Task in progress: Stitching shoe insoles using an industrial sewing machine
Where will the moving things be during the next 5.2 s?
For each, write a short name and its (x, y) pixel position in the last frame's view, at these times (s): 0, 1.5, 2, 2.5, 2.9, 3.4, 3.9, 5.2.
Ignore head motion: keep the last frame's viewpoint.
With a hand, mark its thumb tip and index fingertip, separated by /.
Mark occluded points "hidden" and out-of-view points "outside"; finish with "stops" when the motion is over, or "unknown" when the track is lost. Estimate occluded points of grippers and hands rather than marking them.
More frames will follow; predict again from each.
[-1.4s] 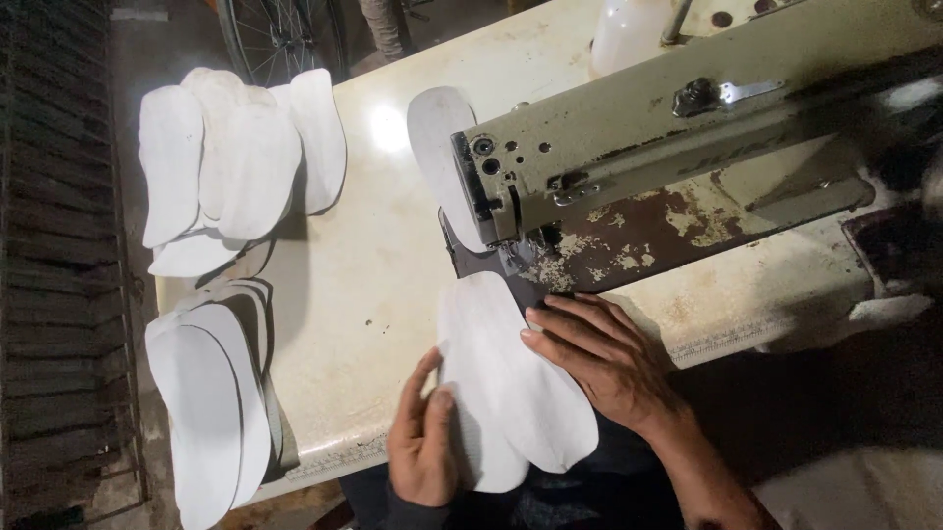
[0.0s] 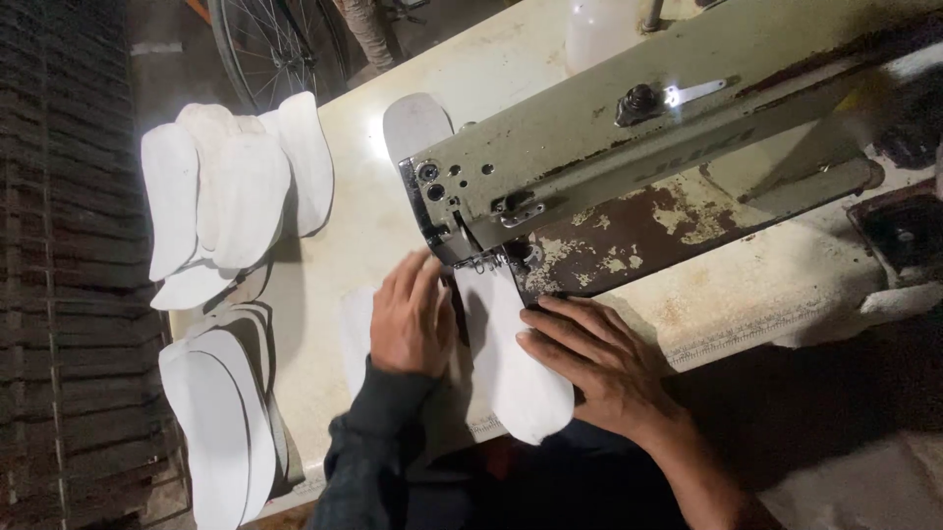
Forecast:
white insole: (513, 350) (479, 299) (463, 287) (452, 272) (445, 255) (445, 255) (445, 255) (409, 157)
white insole: (358, 336) (390, 366) (461, 397) (511, 396) (524, 382) (526, 383) (529, 368) (504, 321)
left hand: (446, 294)/(442, 259) (406, 385)/(383, 347) (477, 416)/(450, 375) (529, 425)/(510, 379) (537, 410)/(523, 368) (523, 389)/(510, 351) (499, 373)/(493, 333) (442, 230)/(431, 196)
right hand: (559, 366)/(522, 336) (546, 342)/(522, 327) (540, 335)/(522, 316) (532, 315)/(518, 300) (565, 368)/(539, 346) (577, 399)/(528, 375) (558, 385)/(533, 339) (559, 367)/(524, 324)

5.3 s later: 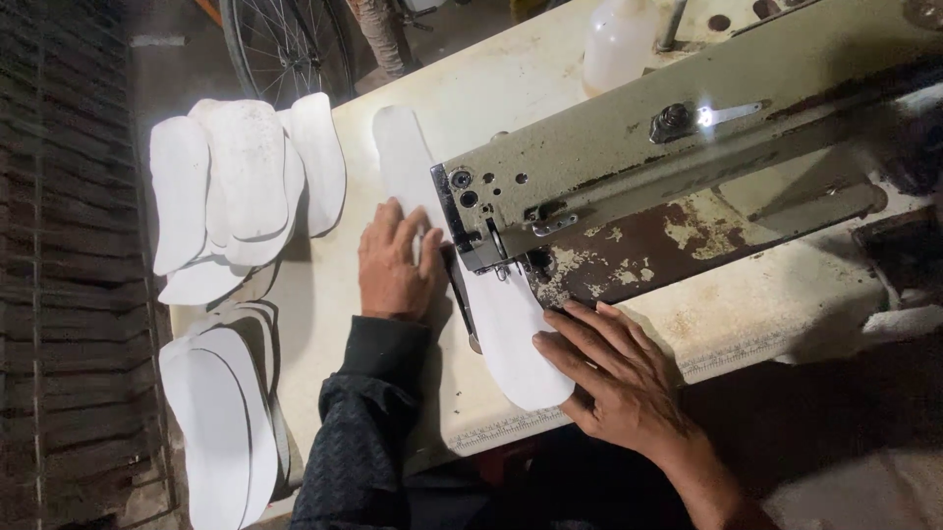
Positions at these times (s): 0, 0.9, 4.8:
white insole: (408, 174) (306, 184) (238, 203)
white insole: (513, 324) (500, 303) (462, 161)
left hand: (435, 236)/(426, 221) (266, 233)/(262, 203) unknown
right hand: (565, 380)/(535, 335) (549, 364)/(536, 343) (519, 346)/(515, 324)

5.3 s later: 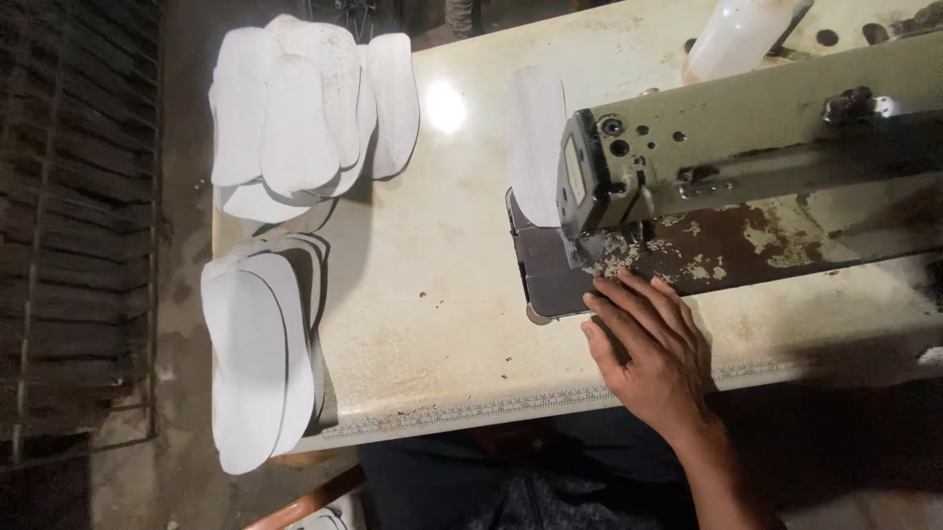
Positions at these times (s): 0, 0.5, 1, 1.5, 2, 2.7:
white insole: (536, 146) (536, 146) (536, 146) (536, 146) (536, 146) (517, 108)
white insole: hidden (471, 407) (581, 379) (592, 361) (585, 344) (581, 325)
right hand: (581, 323)/(583, 301) (590, 339)/(591, 302) (622, 340)/(606, 308) (628, 339)/(604, 301) (628, 347)/(601, 317) (613, 363)/(598, 309)

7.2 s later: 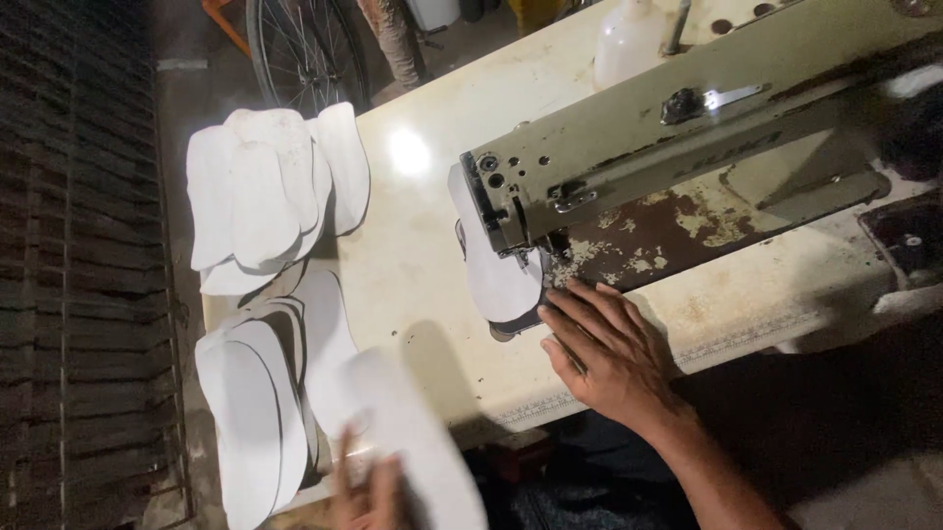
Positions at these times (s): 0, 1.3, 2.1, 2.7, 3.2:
white insole: (497, 265) (477, 189) (477, 189) (469, 139) (391, 167)
white insole: (413, 442) (547, 378) (545, 363) (540, 347) (530, 337)
left hand: (417, 450)/(381, 413) (517, 403)/(522, 376) (517, 380)/(517, 352) (486, 275)/(476, 271) (425, 239)/(396, 222)
right hand: (545, 341)/(539, 310) (578, 337)/(550, 314) (571, 344)/(549, 321) (578, 365)/(549, 314) (573, 377)/(547, 312)

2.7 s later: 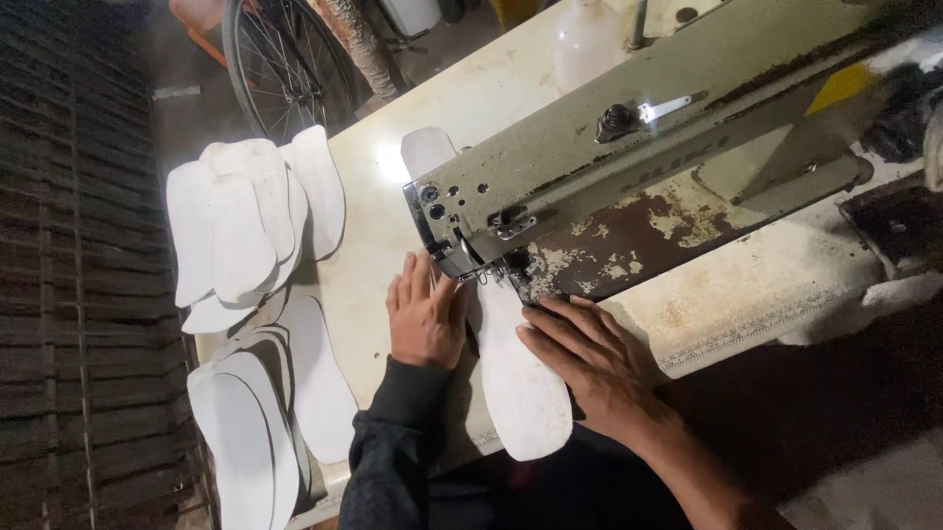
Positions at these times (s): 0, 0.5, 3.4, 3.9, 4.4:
white insole: (429, 159) (357, 192) (347, 186) stops
white insole: (516, 365) (506, 355) (471, 296) (469, 287) (463, 281)
left hand: (464, 291)/(454, 287) (401, 259)/(373, 243) unknown
right hand: (556, 380)/(521, 331) (554, 392)/(519, 329) (526, 353)/(504, 341) (524, 349)/(508, 335) (519, 353)/(510, 327)

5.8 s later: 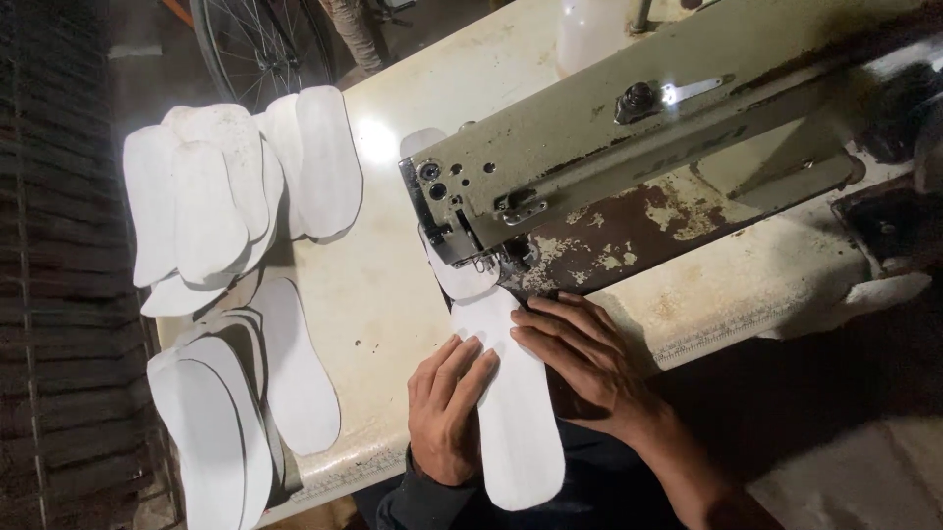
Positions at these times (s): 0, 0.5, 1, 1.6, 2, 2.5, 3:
white insole: (448, 243) (448, 243) (448, 243) (448, 243) (410, 141) (409, 138) (191, 144)
white insole: (511, 397) (513, 379) (517, 361) (517, 350) (513, 341) (497, 324) (486, 304)
left hand: (485, 389)/(490, 357) (487, 377)/(493, 347) (490, 362)/(497, 332) (440, 264)/(434, 243) (412, 230)/(407, 220) (404, 211)/(394, 201) (194, 229)/(158, 208)
right hand: (538, 362)/(514, 332) (551, 339)/(521, 317) (547, 348)/(524, 324) (549, 368)/(519, 317) (543, 354)/(517, 315) (547, 346)/(509, 324) (556, 355)/(503, 329)

